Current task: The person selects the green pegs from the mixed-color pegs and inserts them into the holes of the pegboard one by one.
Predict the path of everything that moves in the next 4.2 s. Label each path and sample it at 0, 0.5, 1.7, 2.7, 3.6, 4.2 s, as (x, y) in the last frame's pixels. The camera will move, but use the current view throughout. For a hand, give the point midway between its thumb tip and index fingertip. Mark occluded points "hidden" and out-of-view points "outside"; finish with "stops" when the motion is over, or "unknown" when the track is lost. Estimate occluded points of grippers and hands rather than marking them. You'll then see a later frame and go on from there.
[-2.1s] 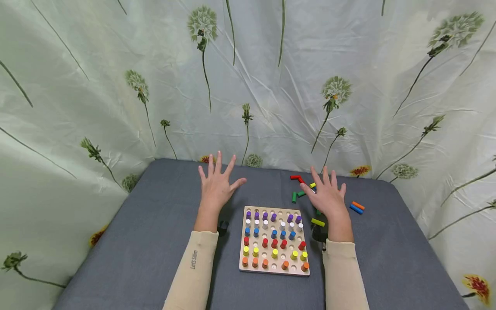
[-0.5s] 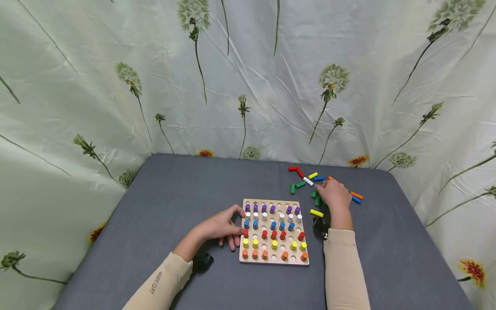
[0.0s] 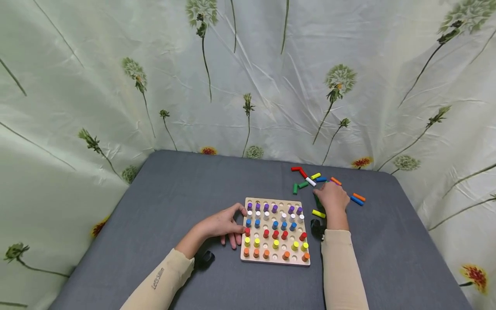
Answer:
green peg: (315, 192) (312, 179) (258, 185) (251, 198) stops
right hand: (317, 195) (312, 180) (257, 186) (250, 199) (272, 183) (297, 180)

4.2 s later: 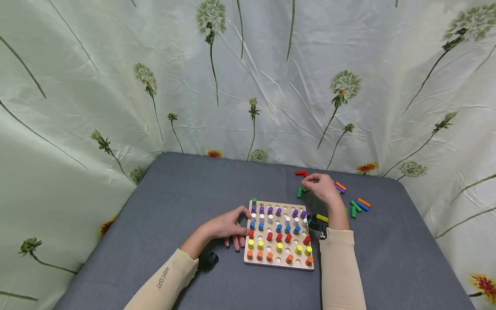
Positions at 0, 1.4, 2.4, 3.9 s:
green peg: (299, 193) (299, 192) (303, 182) (264, 192)
right hand: (301, 183) (300, 193) (301, 185) (264, 192)

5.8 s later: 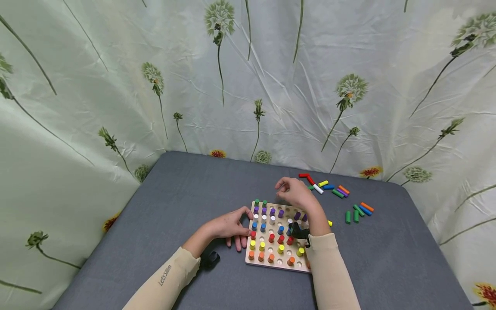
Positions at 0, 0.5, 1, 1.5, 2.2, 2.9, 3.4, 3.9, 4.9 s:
green peg: (312, 188) (312, 188) (312, 188) (308, 188) (311, 192) (309, 188) (306, 183) (293, 185) (273, 202)
right hand: (275, 193) (301, 184) (310, 184) (309, 189) (309, 194) (307, 188) (304, 184) (294, 186) (272, 204)

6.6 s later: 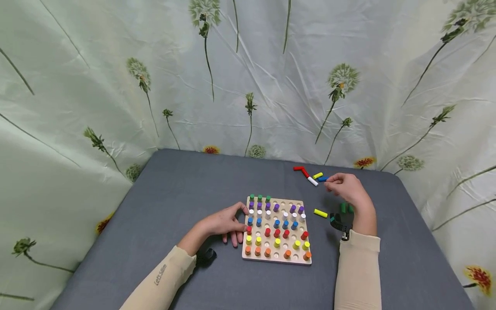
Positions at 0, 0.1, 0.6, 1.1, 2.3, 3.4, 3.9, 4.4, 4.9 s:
green peg: (343, 208) (343, 208) (343, 208) (343, 208) (316, 182) (281, 186) (278, 193) (276, 199) (276, 200)
right hand: (325, 185) (329, 187) (346, 203) (348, 205) (316, 184) (282, 187) (277, 195) (277, 200) (277, 202)

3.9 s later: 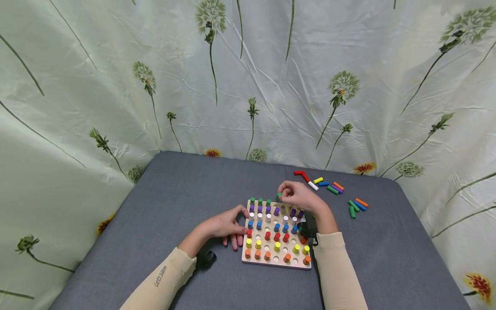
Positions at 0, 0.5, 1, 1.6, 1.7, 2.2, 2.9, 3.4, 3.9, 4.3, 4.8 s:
green peg: (332, 189) (332, 189) (332, 189) (332, 189) (332, 189) (332, 189) (332, 189) (330, 192) (327, 190) (313, 182) (295, 191)
right hand: (278, 199) (278, 203) (277, 205) (279, 201) (283, 197) (314, 179) (334, 184) (332, 193) (323, 191) (310, 183) (294, 192)

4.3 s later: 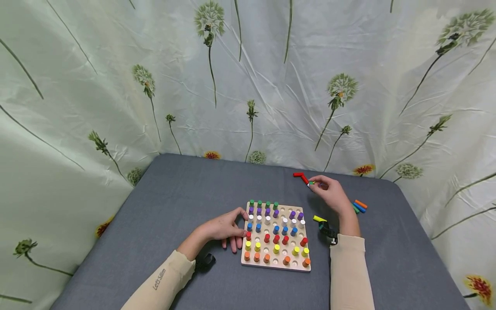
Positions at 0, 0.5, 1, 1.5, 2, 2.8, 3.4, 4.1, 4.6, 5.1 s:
green peg: (312, 183) (294, 193) (284, 204) stops
right hand: (309, 185) (293, 194) (284, 204) (282, 206) (289, 200) (331, 185) (347, 190) (354, 204) (357, 209) (358, 209)

